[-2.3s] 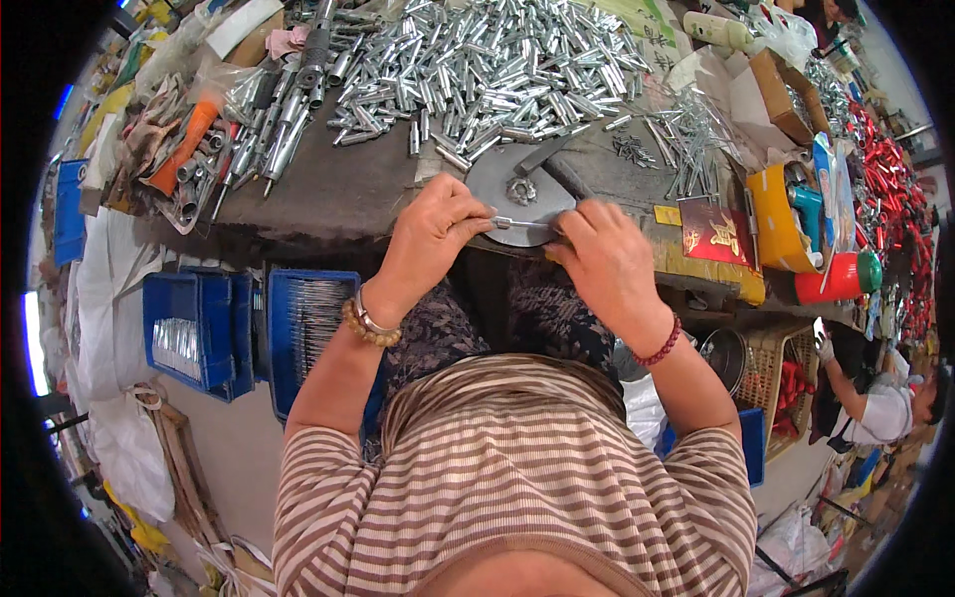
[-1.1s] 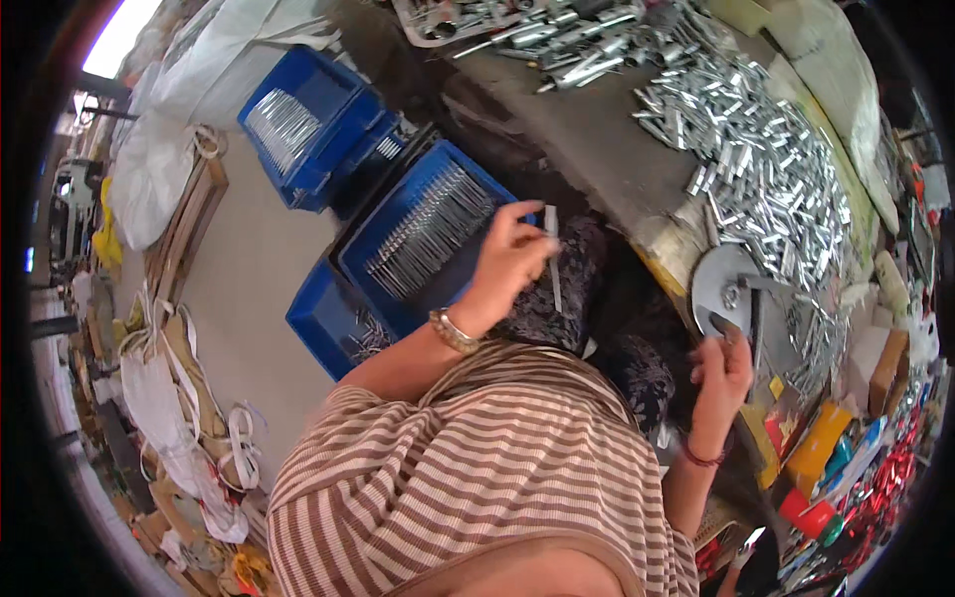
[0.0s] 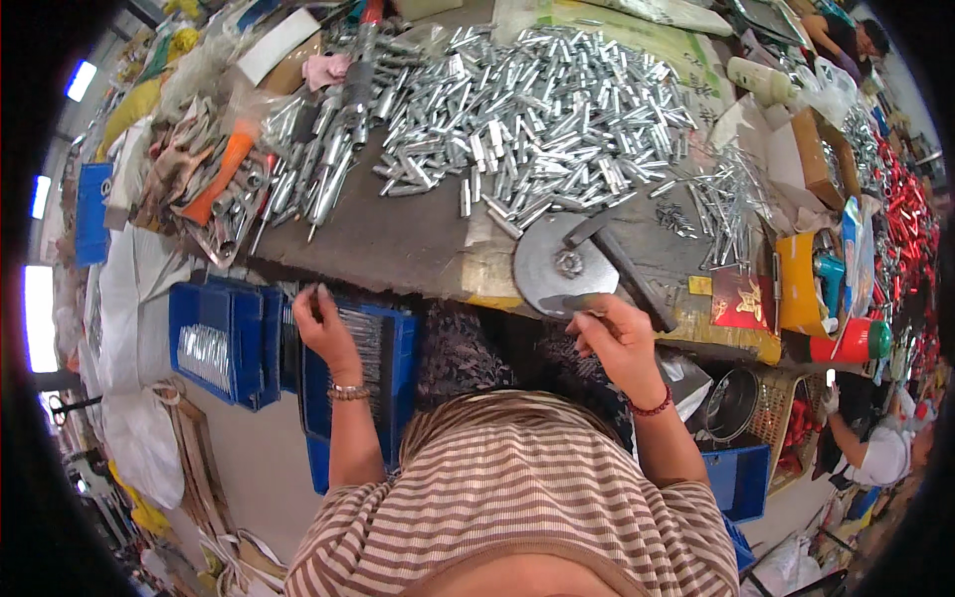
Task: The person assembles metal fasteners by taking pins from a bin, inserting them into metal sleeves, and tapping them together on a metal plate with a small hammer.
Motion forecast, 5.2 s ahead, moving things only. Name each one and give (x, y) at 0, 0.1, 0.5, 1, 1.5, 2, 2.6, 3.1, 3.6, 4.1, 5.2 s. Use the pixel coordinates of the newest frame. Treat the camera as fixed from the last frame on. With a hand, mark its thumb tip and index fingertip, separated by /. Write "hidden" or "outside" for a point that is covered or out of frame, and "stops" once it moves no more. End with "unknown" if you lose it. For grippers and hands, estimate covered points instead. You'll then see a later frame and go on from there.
silver metal sleeve: (504, 224) (504, 224) (480, 221) (471, 238) (535, 271) (528, 285) (537, 285) (533, 287) (538, 288) (536, 280) (536, 275)
thin metal pin: hidden hidden hidden hidden (608, 283) (574, 287) (565, 289) (578, 292) (581, 293) hidden hidden
left hand: (332, 290)/(322, 289) (384, 253)/(374, 241) (466, 227)/(463, 206) (478, 253)/(471, 240) (524, 281)/(524, 267) (523, 292)/(523, 277) (525, 290)/(529, 278) (527, 293)/(527, 282) (525, 292)/(527, 282) (525, 288)/(528, 278) (523, 284)/(523, 276)
right hand: (583, 316)/(576, 310) (577, 319)/(572, 312) (603, 354)/(604, 341) (720, 279)/(719, 272) (598, 295)/(608, 278) (592, 300)/(596, 294) (589, 303)/(584, 295) (657, 242)/(662, 236) (627, 251)/(636, 242) (567, 285)/(566, 277) (565, 293)/(566, 283)

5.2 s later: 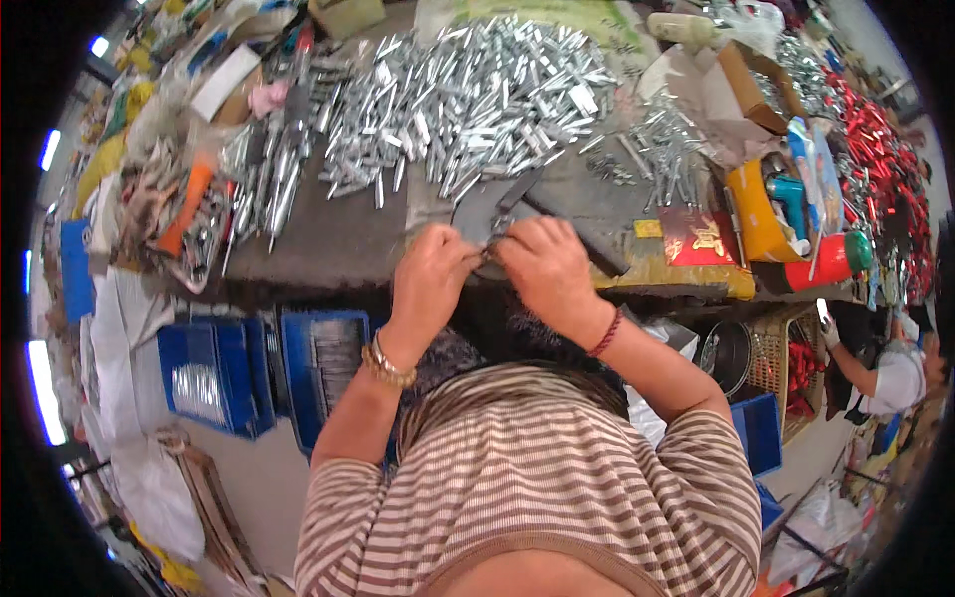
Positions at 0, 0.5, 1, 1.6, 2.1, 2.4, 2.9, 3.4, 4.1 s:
small dark hammer: (546, 209) (543, 235) (542, 215) stops
silver metal sleeve: (482, 252) (483, 259) (486, 263) (485, 261) (406, 278) (335, 372) hidden hidden hidden
thin metal pin: hidden (527, 259) (524, 261) (505, 300) (445, 322) (366, 378) hidden hidden hidden
left hand: (471, 262)/(468, 254) (472, 266)/(475, 254) (475, 270)/(477, 256) (473, 286)/(459, 254) (415, 300)/(391, 278) (342, 371)/(329, 370) (329, 367)/(317, 369) (346, 258)/(343, 247) (455, 255)/(447, 249)
right hand: (510, 262)/(508, 252) (565, 261)/(557, 236) (557, 244)/(550, 220) (518, 329)/(519, 315) (539, 286)/(535, 256) (556, 258)/(552, 233) (560, 262)/(555, 245) (515, 290)/(512, 273) (622, 170)/(621, 154)

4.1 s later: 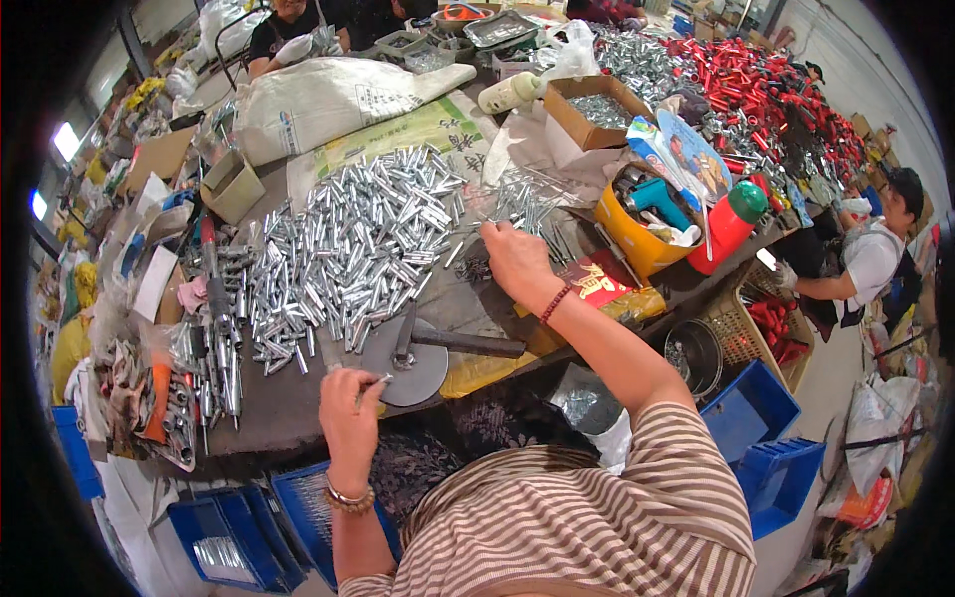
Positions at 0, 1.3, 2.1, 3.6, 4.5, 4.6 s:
silver metal sleeve: (378, 385) (398, 384) stops
left hand: (377, 386)/(369, 384) (397, 392)/(388, 384) stops
right hand: (499, 251)/(493, 238) (448, 371)/(441, 359) (443, 370)/(440, 366) (444, 339)/(444, 327) (419, 375)/(411, 371) (419, 375)/(410, 371)

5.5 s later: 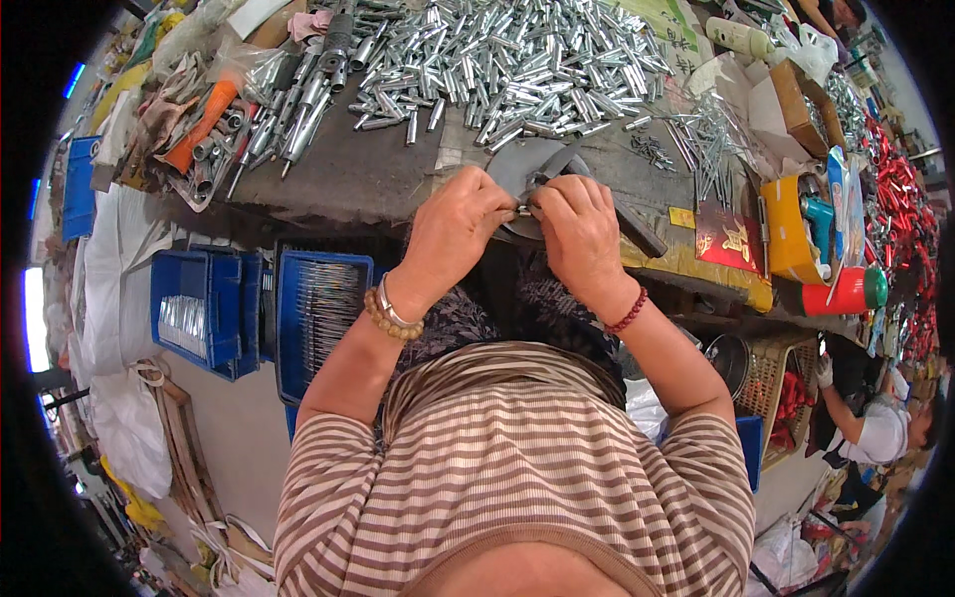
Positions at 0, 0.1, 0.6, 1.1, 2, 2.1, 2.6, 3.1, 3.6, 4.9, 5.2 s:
small dark hammer: (577, 169) (577, 169) (577, 169) (577, 169) (577, 169) (577, 169) (577, 169) (577, 169) (577, 169) (594, 193) (591, 215)
silver metal sleeve: (518, 209) (492, 207) hidden hidden (510, 211) (510, 212) (510, 215) stops
thin metal pin: hidden hidden hidden hidden (539, 217) (542, 217) (552, 221) (542, 219) hidden (561, 229) (559, 229)
left hand: (502, 217)/(502, 207) (491, 219)/(491, 212) (531, 206)/(524, 206) (500, 216)/(501, 211) (494, 222)/(497, 212) (494, 227)/(492, 221) (493, 224)/(494, 210) (499, 217)/(506, 205) (502, 225)/(506, 212) (505, 226)/(507, 212) (498, 223)/(498, 215)
right hand: (543, 217)/(535, 200) (538, 220)/(521, 203) (565, 204)/(564, 198) (549, 211)/(534, 199) (562, 209)/(558, 199) (558, 210)/(553, 200) (584, 215)/(587, 194) (568, 216)/(564, 188) (535, 212)/(530, 173) (609, 217)/(610, 186) (596, 249)/(588, 224)

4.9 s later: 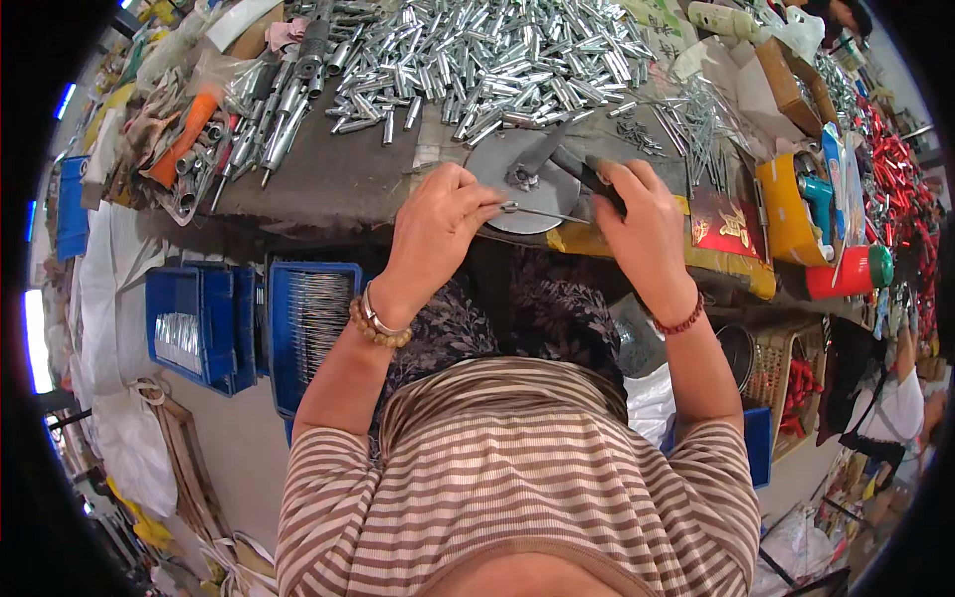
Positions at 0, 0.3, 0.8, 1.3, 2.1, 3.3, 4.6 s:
small dark hammer: (585, 175) (581, 192) (585, 188) (564, 178) stops
silver metal sleeve: (504, 206) (506, 207) (505, 206) (500, 214) (477, 214) hidden hidden
thin metal pin: (554, 215) (551, 214) (552, 214) (540, 215) (500, 266) hidden hidden
left hand: (495, 214)/(496, 199) (487, 211)/(488, 203) (483, 212)/(486, 201) (481, 219)/(483, 207) (481, 244)/(450, 201) (280, 263)/(274, 263) (469, 136)/(475, 118)
right hand: (602, 200)/(601, 168) (590, 232)/(580, 205) (593, 236)/(584, 211) (568, 221)/(566, 199) (519, 291)/(520, 262) (550, 243)/(546, 232) (679, 175)/(689, 161)

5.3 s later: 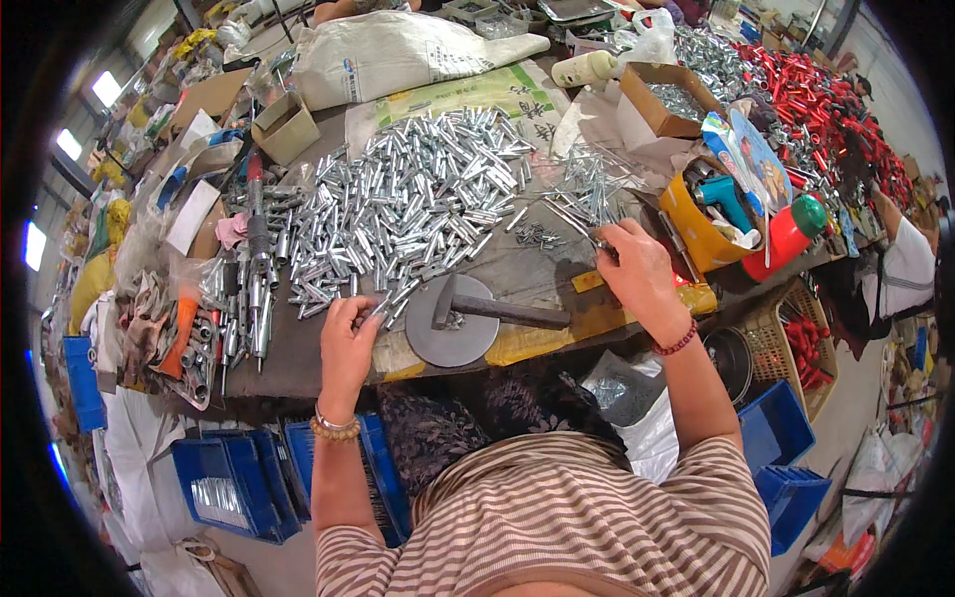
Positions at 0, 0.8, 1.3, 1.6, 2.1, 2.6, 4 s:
silver metal sleeve: (369, 310) (407, 338) (441, 345) (440, 349) (445, 348) (441, 352) (453, 341)
thin metal pin: (579, 227) (533, 290) (469, 339) (470, 342) (466, 343) (471, 346) (470, 338)
left hand: (374, 319)/(370, 302) (415, 340)/(410, 328) (436, 354)/(429, 345) (439, 356)/(433, 345) (435, 356)/(435, 343) (435, 359)/(433, 349) (437, 350)/(435, 343)
right hand: (606, 253)/(607, 241) (542, 298)/(547, 287) (491, 342)/(490, 334) (487, 343)/(484, 335) (483, 339)/(480, 333) (491, 330)/(489, 322) (468, 331)/(473, 324)

